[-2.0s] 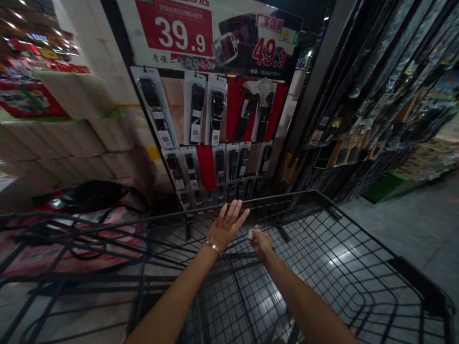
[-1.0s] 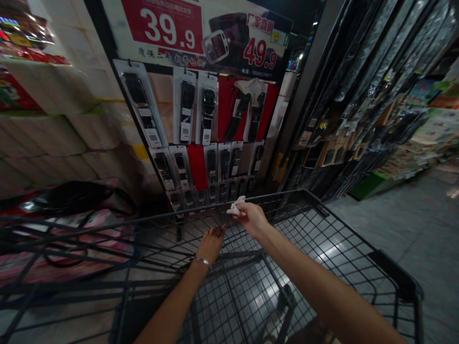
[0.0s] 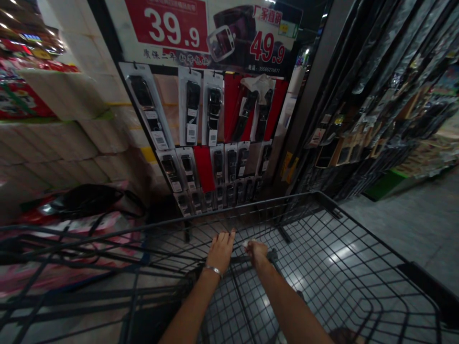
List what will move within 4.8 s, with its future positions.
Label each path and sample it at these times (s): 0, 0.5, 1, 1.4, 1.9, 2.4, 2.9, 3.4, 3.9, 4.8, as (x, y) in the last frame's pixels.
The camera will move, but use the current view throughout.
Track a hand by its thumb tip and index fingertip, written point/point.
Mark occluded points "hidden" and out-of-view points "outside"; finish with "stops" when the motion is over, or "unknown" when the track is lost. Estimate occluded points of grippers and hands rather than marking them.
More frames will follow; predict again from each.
small crumpled white wipe: (246, 246) (242, 235) (240, 229) (244, 231) (248, 240) (249, 238) (247, 223) (263, 237) (264, 237) (268, 237)
right hand: (245, 241)/(250, 241) (242, 236)/(248, 233) (239, 230)/(247, 229) (243, 233)/(249, 232) (248, 238)/(252, 237) (245, 236)/(248, 236) (244, 227)/(248, 224) (259, 238)/(264, 236) unknown

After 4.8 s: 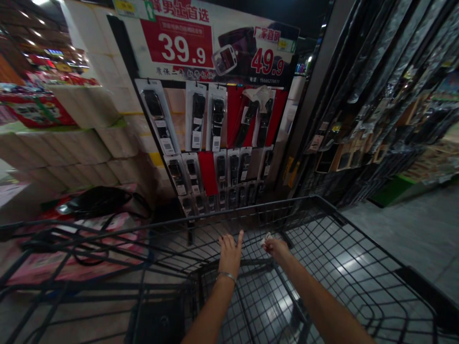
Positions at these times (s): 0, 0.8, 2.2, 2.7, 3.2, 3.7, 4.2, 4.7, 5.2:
small crumpled white wipe: (268, 240) (259, 230) (268, 235) (265, 226) (270, 216) (286, 229) (277, 226) (279, 232) (284, 226)
left hand: (234, 248)/(242, 231) (234, 249)/(241, 231) (234, 248)/(242, 232) (233, 247)/(242, 231) (236, 254)/(239, 237) (258, 247)/(266, 226) (264, 247)/(266, 226) stops
right hand: (263, 242)/(269, 239) (258, 230)/(264, 228) (266, 232)/(269, 235) (262, 227)/(266, 226) (265, 216)/(270, 215) (282, 231)/(288, 232) (273, 226)/(275, 227) (275, 233)/(279, 236) (278, 223)/(284, 226)

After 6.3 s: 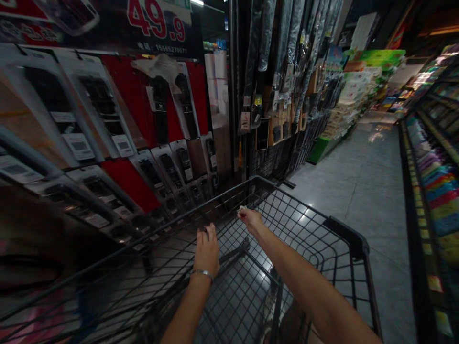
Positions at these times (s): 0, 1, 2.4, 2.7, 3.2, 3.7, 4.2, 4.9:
small crumpled white wipe: (242, 211) (244, 211) (267, 170) (259, 181) (252, 172) (260, 181) (255, 176) (253, 182)
left hand: (213, 254)/(212, 226) (214, 254)/(213, 226) (215, 253)/(214, 226) (215, 253)/(213, 226) (217, 253)/(214, 226) (216, 253)/(214, 228) (216, 254)/(214, 228) (222, 254)/(224, 249)
right hand: (240, 212)/(244, 210) (243, 210)/(248, 211) (267, 176)/(266, 178) (263, 185)/(258, 188) (256, 172)/(249, 172) (265, 184)/(255, 184) (262, 178)/(251, 175) (260, 182)/(249, 183)

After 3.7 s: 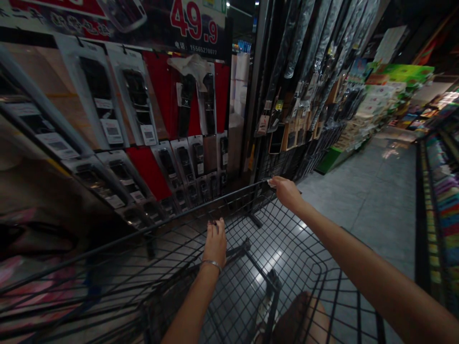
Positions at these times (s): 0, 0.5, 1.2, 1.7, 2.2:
small crumpled white wipe: (271, 183) (267, 178) (266, 183) (245, 185) (228, 195)
left hand: (221, 246)/(222, 222) (222, 247)/(222, 222) (229, 247)/(230, 243) (205, 222)/(203, 203) (207, 223)/(205, 212)
right hand: (277, 187)/(266, 185) (274, 181)/(263, 176) (272, 184)/(261, 183) (249, 188)/(242, 189) (233, 197)/(224, 199)

